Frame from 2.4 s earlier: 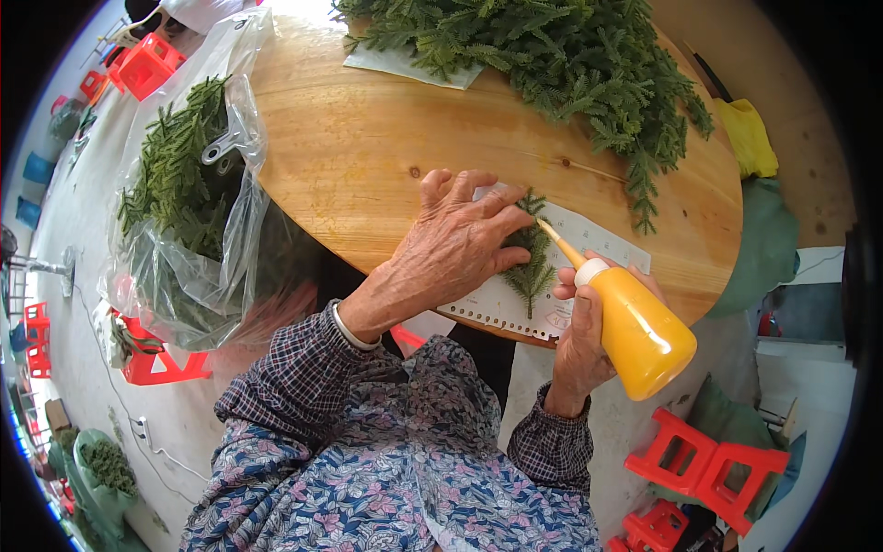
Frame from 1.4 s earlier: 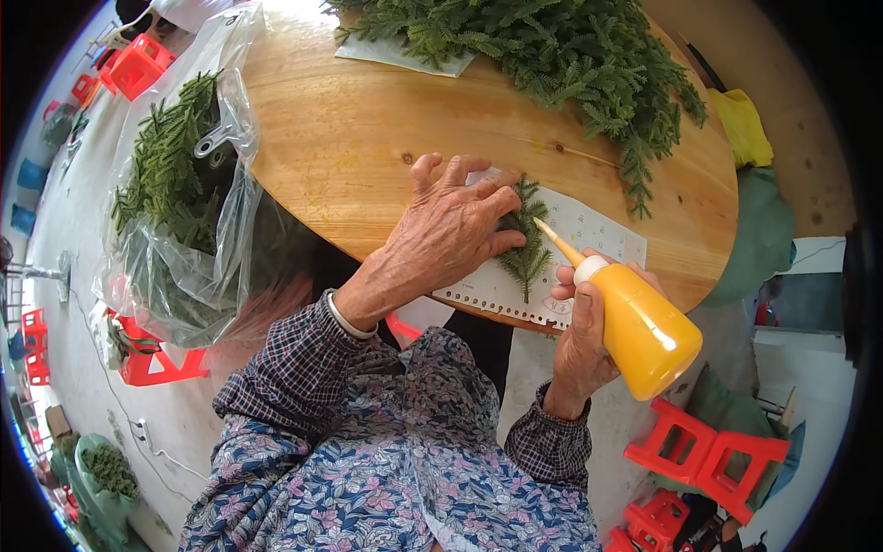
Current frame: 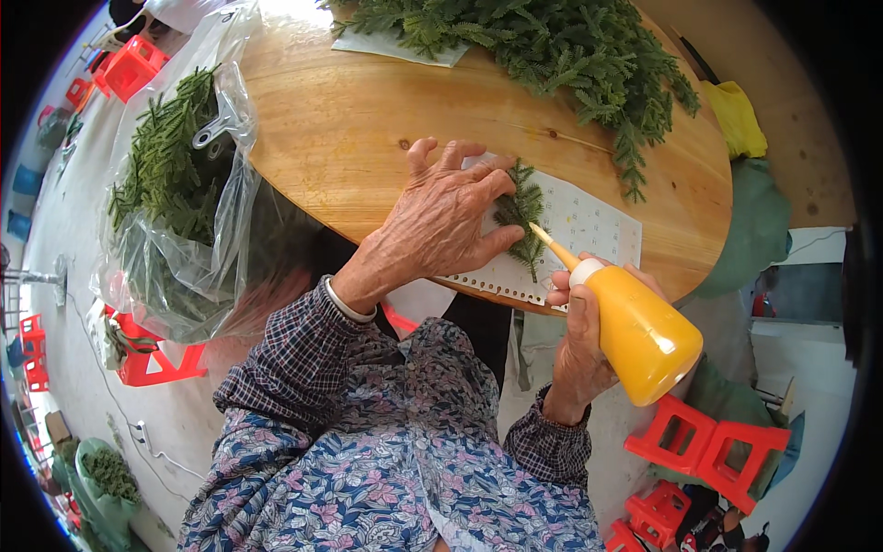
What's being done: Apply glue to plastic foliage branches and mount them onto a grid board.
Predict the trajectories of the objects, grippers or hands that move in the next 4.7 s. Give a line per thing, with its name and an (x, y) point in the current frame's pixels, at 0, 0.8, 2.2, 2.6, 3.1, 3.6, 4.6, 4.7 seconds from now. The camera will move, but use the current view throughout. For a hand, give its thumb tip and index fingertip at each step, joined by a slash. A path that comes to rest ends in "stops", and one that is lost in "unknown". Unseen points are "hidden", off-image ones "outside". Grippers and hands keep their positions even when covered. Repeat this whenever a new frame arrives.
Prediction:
yellow glue squeeze bottle: (636, 328) (640, 346) (639, 371) (638, 377) (638, 390) (640, 396) (648, 399) (658, 383)
left hand: (510, 236)/(499, 200) (512, 250)/(497, 203) (512, 241)/(496, 204) (510, 238)/(499, 201) (508, 238)/(500, 201) (508, 237)/(499, 199) (496, 229)/(486, 193) (489, 225)/(487, 191)
right hand: (570, 286)/(614, 268) (580, 299)/(630, 282) (589, 333)/(625, 302) (591, 338)/(626, 308) (600, 358)/(640, 328) (609, 365)/(642, 332) (628, 374)/(649, 343) (644, 360)/(653, 329)

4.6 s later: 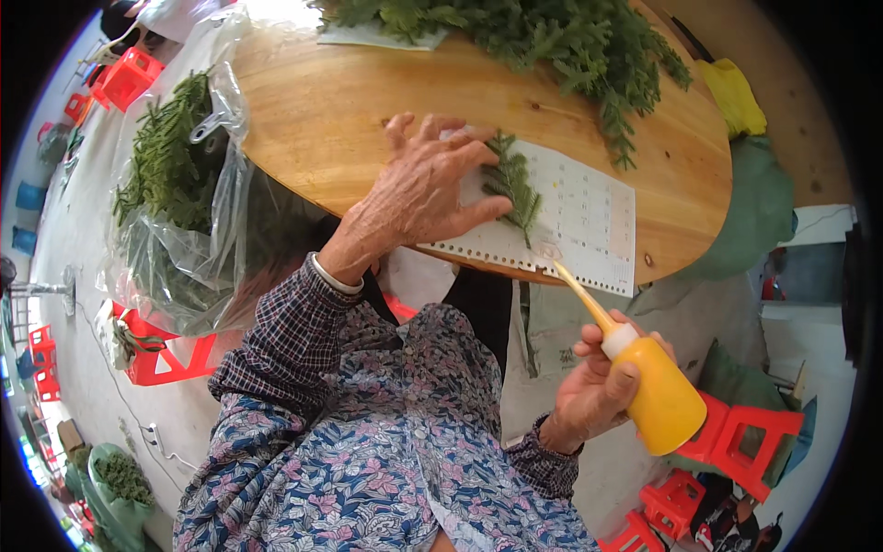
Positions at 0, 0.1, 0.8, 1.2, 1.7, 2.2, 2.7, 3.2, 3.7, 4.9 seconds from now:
yellow glue squeeze bottle: (653, 389) (664, 371) (661, 326) (672, 312) (677, 323) (677, 327) stops
green plastic fir sprig: (513, 186) (513, 184) (63, 124) hidden hidden hidden hidden hidden hidden hidden
green plastic fir sprig: hidden hidden hidden hidden hidden (487, 107) (496, 197) (500, 168) (500, 168) (518, 190)
white calendar grid sheet: (527, 211) (527, 211) (527, 211) (527, 211) (527, 211) (527, 211) (527, 211) (527, 211) (527, 211) (469, 217)
left hand: (495, 204)/(484, 166) (488, 200)/(485, 164) (94, 125)/(89, 119) (213, 90)/(212, 75) outside (451, 95)/(439, 103) (464, 143)/(455, 160) (486, 136)/(457, 129) (494, 243)/(491, 197) (484, 193)/(483, 175)
right hand: (633, 363)/(656, 329) (650, 347)/(660, 313) (655, 296)/(636, 269) (667, 289)/(657, 265) (674, 292)/(663, 270) (673, 298)/(661, 273) (672, 300)/(659, 275) stops

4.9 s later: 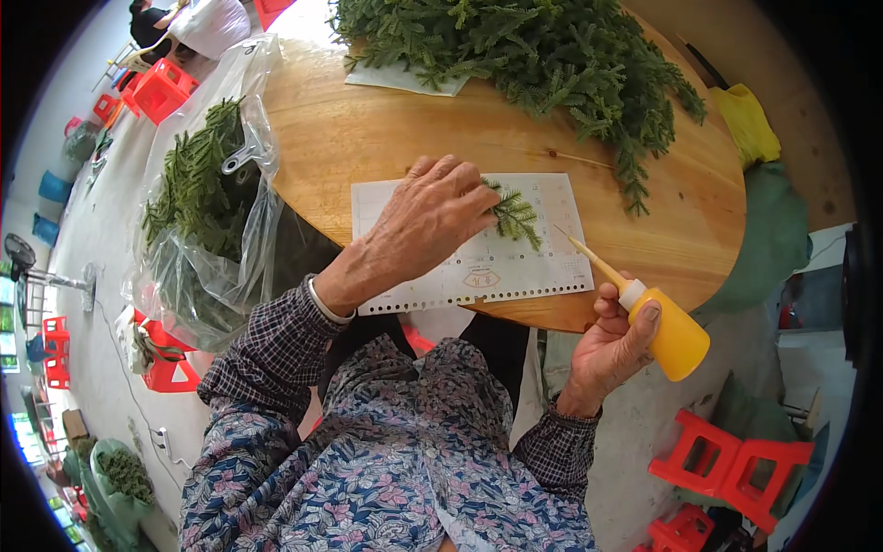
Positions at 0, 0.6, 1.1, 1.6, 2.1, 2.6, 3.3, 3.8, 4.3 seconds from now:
green plastic fir sprig: (512, 215) (511, 208) (503, 211) (524, 224) (505, 228) (507, 232) stops
left hand: (485, 221)/(484, 205) (496, 230)/(472, 206) (482, 258)/(474, 240) (520, 250)/(522, 233) (497, 247)/(504, 229) (493, 257)/(492, 238) (493, 270)/(493, 221) (494, 270)/(497, 218) (497, 273)/(503, 220)

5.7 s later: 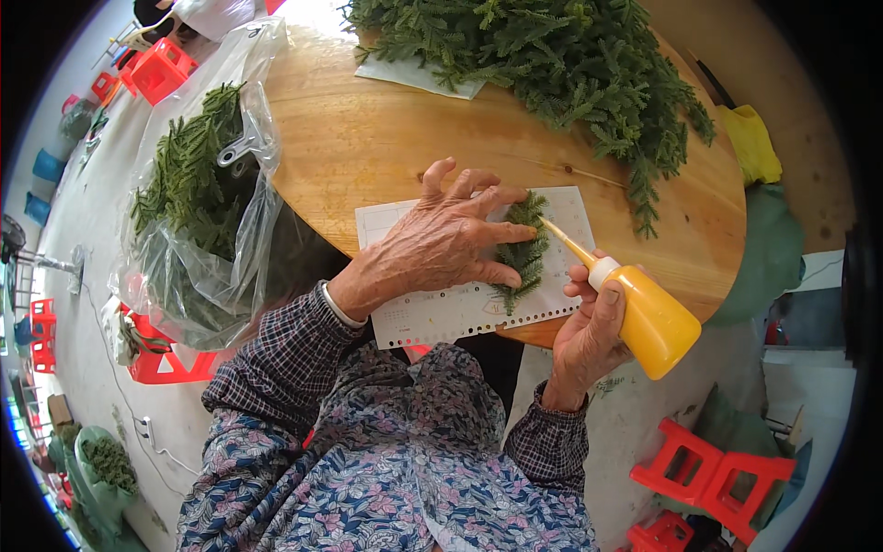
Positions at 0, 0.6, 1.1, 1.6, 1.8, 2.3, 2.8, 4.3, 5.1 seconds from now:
yellow glue squeeze bottle: (647, 319) (647, 325) (648, 326) (645, 334) (646, 339) (646, 351) (644, 363) (627, 399) (619, 409)
left hand: (510, 293)/(524, 238) (513, 289)/(524, 238) (509, 285)/(518, 240) (505, 280)/(503, 245) unknown
right hand: (606, 282)/(640, 265) (602, 290)/(637, 270) (601, 290)/(635, 272) (597, 297)/(635, 278) (601, 304)/(640, 283) unknown

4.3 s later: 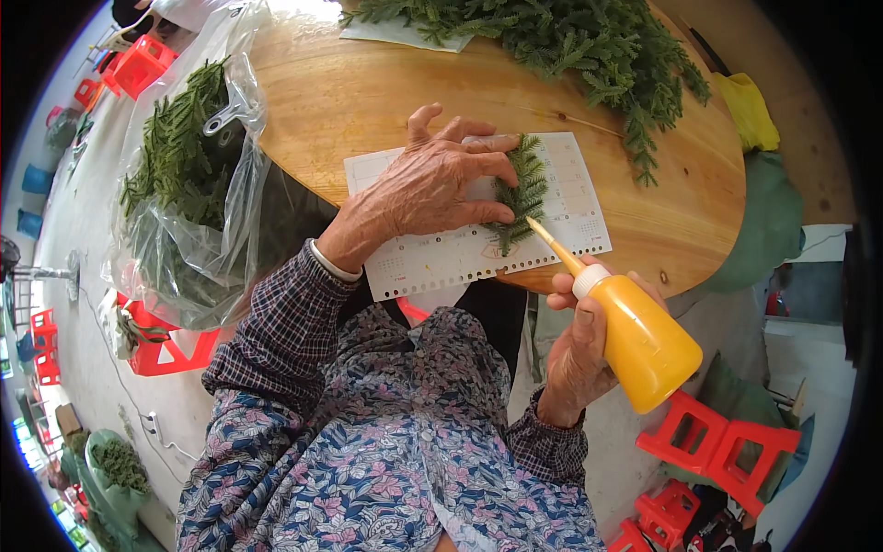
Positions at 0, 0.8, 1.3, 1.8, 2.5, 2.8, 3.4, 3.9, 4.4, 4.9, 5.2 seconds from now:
yellow glue squeeze bottle: (639, 338) (632, 348) (630, 357) (628, 366) (618, 370) (621, 373) (617, 375) (615, 383) (613, 389) (614, 399) (618, 408)

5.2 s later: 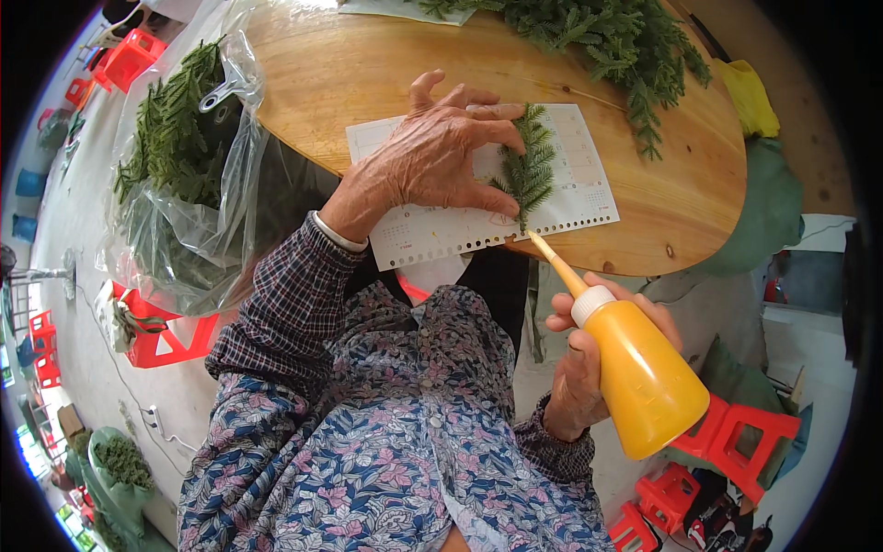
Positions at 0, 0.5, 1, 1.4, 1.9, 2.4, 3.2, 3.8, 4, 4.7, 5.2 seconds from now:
yellow glue squeeze bottle: (640, 371) (636, 359) (634, 366) (635, 376) (676, 390) (674, 250) (670, 250) (668, 253) (667, 252) (676, 255) (683, 271)
green plastic fir sprig: (528, 166) (528, 166) (528, 166) (528, 166) (528, 166) (525, 118) hidden hidden hidden hidden hidden
green plastic fir sprig: hidden hidden hidden hidden hidden hidden hidden hidden hidden (493, 127) (518, 130)
left hand: (496, 212)/(511, 157) (500, 211)/(512, 156) (501, 213)/(510, 156) (502, 214)/(512, 157) (505, 204)/(514, 154) (486, 131)/(495, 126) (252, 16)/(256, 0) outside outside (430, 87)/(443, 80) (473, 108)/(480, 84)
right hand: (565, 326)/(630, 281) (560, 315)/(624, 273) (558, 318)/(623, 278) (560, 326)/(624, 293) (656, 364)/(663, 309) (673, 221)/(648, 198) (657, 219)/(646, 200) (650, 219)/(646, 202) (643, 219)/(648, 202) (673, 235)/(650, 206) (686, 252)/(663, 223)

